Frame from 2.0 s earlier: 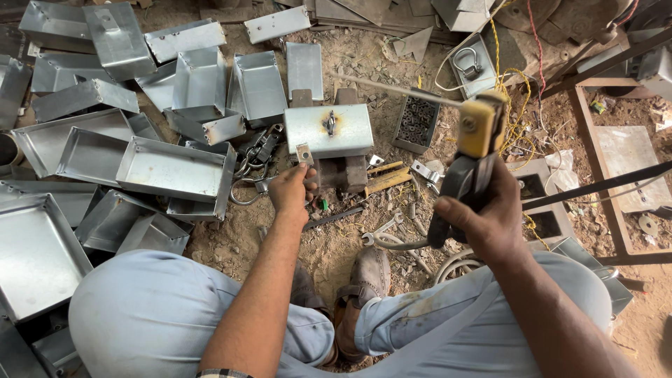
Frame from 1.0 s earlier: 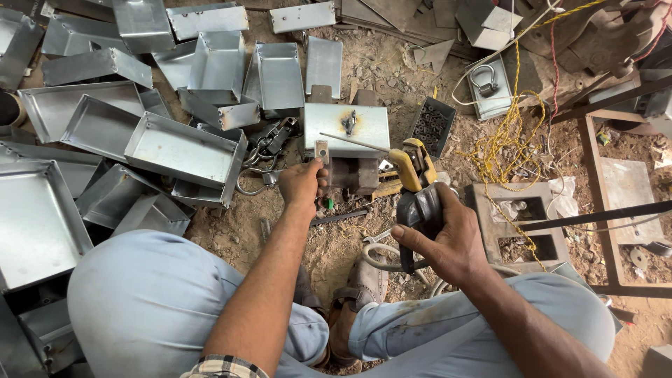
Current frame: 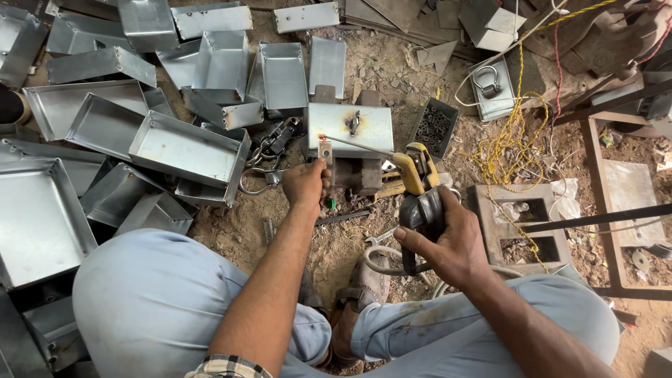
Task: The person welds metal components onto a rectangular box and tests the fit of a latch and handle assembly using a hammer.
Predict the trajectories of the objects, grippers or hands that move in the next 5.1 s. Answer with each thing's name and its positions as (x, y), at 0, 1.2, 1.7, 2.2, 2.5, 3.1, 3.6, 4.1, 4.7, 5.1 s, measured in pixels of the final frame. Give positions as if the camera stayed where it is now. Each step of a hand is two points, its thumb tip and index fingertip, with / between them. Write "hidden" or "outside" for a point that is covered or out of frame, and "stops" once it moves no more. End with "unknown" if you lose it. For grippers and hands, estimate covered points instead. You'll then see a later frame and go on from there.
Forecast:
yellow and black welding electrode holder: (420, 200) (418, 200) (419, 200) (424, 201) (428, 201) (446, 224) (426, 229) (430, 229) (426, 228) (423, 227)
left hand: (322, 162)/(323, 167) (323, 163)/(323, 167) (324, 163)/(323, 168) (322, 164)/(323, 170) (325, 163)/(325, 169) (355, 186)/(359, 195) (425, 299)/(400, 277) (428, 300)/(405, 277) (427, 294)/(405, 263) (423, 296)/(399, 272)
right hand: (398, 234)/(421, 205) (396, 236)/(418, 209) (396, 234)/(414, 209) (398, 232)/(423, 202) (405, 234)/(431, 198) (414, 253)/(434, 227) (397, 258)/(424, 234) (402, 257)/(427, 236) (393, 257)/(416, 239) (395, 257)/(425, 244)

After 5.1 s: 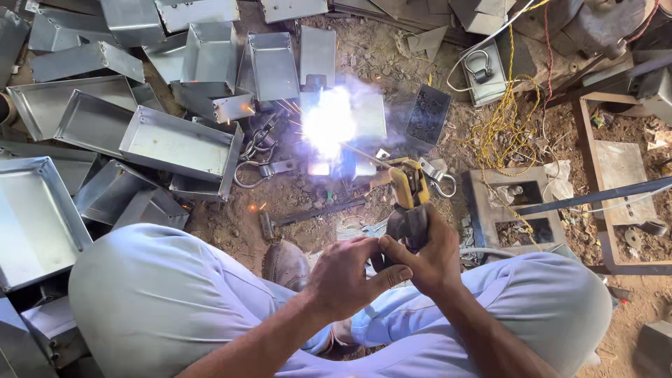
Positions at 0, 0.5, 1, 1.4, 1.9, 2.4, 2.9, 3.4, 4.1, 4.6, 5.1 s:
yellow and black welding electrode holder: (410, 209) (408, 209) (416, 209) (390, 227) (379, 227) (380, 226) (382, 225) stops
left hand: (410, 276)/(387, 255) (412, 276)/(385, 255) (411, 277)/(389, 256) (397, 264)/(386, 278) (370, 250)/(380, 271) (369, 246)/(382, 266) (372, 249)/(384, 262) stops
right hand: (382, 240)/(412, 226) (380, 242)/(411, 225) (385, 239)/(414, 216) (371, 258)/(398, 227) (363, 259)/(387, 216) (364, 254)/(384, 219) (364, 252)/(390, 214) (363, 252)/(381, 220) (365, 250)/(382, 218) (366, 251)/(385, 221) (367, 249)/(390, 217)

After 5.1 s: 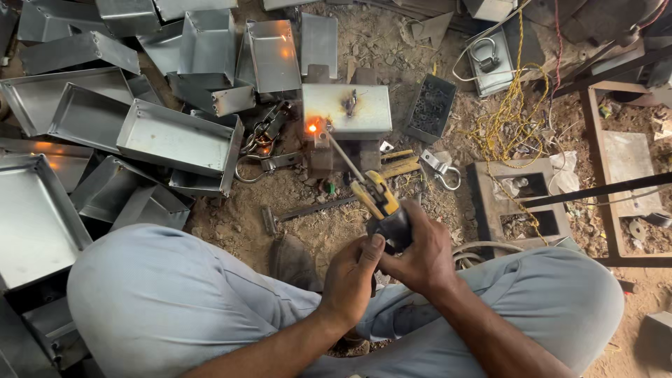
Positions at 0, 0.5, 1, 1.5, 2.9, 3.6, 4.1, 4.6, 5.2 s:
yellow and black welding electrode holder: (387, 215) (386, 214) (383, 213) (393, 212) (384, 211) (391, 213) (392, 212) (498, 172) (539, 155)
left hand: (378, 239)/(388, 255) (375, 239)/(388, 252) (372, 236)/(388, 253) (381, 240)/(377, 264) (372, 235)/(380, 255) (381, 240)/(383, 258) (378, 239)/(385, 261) (373, 258)/(375, 225) (383, 252)/(383, 227)
right hand: (371, 243)/(395, 211) (368, 243)/(390, 212) (368, 244)/(386, 216) (371, 240)/(395, 212) (369, 241)/(389, 207) (368, 242)/(393, 214) (371, 242)/(395, 216) (455, 198)/(481, 174) (505, 172)/(517, 161)

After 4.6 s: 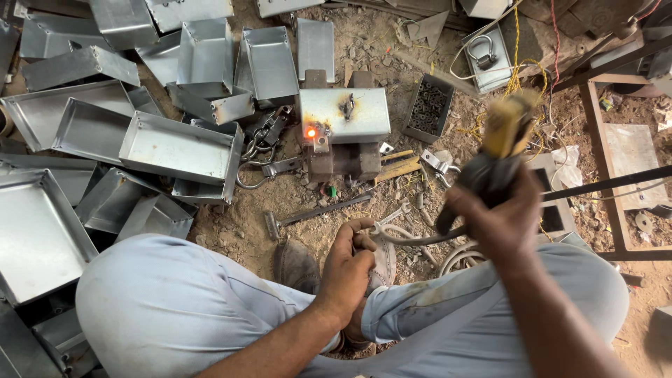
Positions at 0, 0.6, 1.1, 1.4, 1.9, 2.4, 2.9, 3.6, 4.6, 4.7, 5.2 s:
yellow and black welding electrode holder: (494, 163) (534, 143) (543, 140) (528, 141) (511, 142) (493, 147) (489, 150) (479, 153) stops
small metal tab with a hole: (364, 242) (375, 241) (310, 45) (329, 43) (356, 88) (355, 87) (354, 85) (356, 86) (358, 58) stops
left hand: (374, 255)/(375, 223) (383, 249)/(383, 224) (307, 35)/(303, 25) (323, 37)/(325, 27) (353, 81)/(352, 69) (351, 81)/(355, 70) (353, 80)/(360, 71) (353, 80)/(357, 66) (362, 56)/(368, 50) (362, 55)/(372, 55) (358, 51)/(368, 54)
right hand: (451, 191)/(477, 165) (500, 162)/(512, 150) (506, 160)/(518, 149) (493, 160)/(506, 150) (477, 163)/(490, 150) (461, 169)/(477, 160) (457, 172)/(474, 161) (447, 178)/(468, 166) (454, 174)/(475, 164) stops

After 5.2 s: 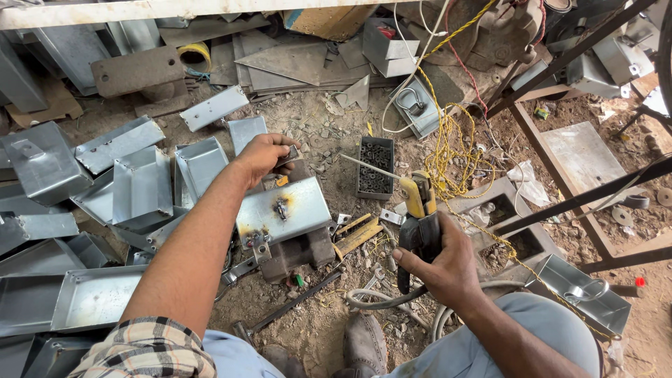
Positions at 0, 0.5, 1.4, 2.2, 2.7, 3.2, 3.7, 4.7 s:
yellow and black welding electrode holder: (420, 223) (421, 221) (420, 221) (410, 223) (404, 224) (397, 231) (392, 235) (387, 240)
small metal tab with a hole: (289, 154) (289, 154) (286, 147) (302, 176) stops
left hand: (288, 149)/(298, 147) (291, 147)/(295, 148) (291, 159)/(289, 137) (293, 170)/(295, 162) (295, 167)/(300, 159) (293, 171)/(292, 157) stops
right hand: (397, 253)/(418, 230) (397, 254)/(418, 229) (397, 252)/(417, 229) (390, 256)/(407, 234) (384, 258)/(401, 234) (377, 265)/(395, 243) (373, 270)/(392, 245) (368, 272)/(386, 250)

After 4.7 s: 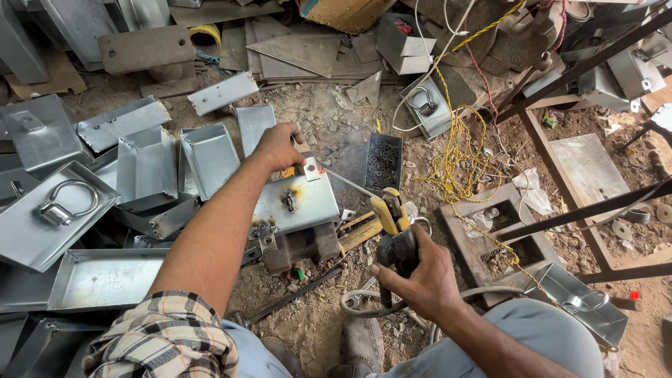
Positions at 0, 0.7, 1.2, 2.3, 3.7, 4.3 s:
yellow and black welding electrode holder: (396, 237) (393, 239) (396, 237) (409, 231) (370, 247) (364, 253)
small metal tab with a hole: (311, 168) (311, 169) (311, 169) (312, 169) (302, 178) (302, 178)
left hand: (303, 164)/(298, 145) (297, 155)/(297, 143) (299, 162)/(295, 146) (303, 165)/(307, 158) (385, 292)/(376, 276) (387, 291)/(379, 286)
right hand: (375, 268)/(394, 247) (374, 273)/(389, 252) (373, 271)/(392, 248) (389, 263)/(409, 239) (353, 282)/(380, 245) (350, 286)/(371, 245)

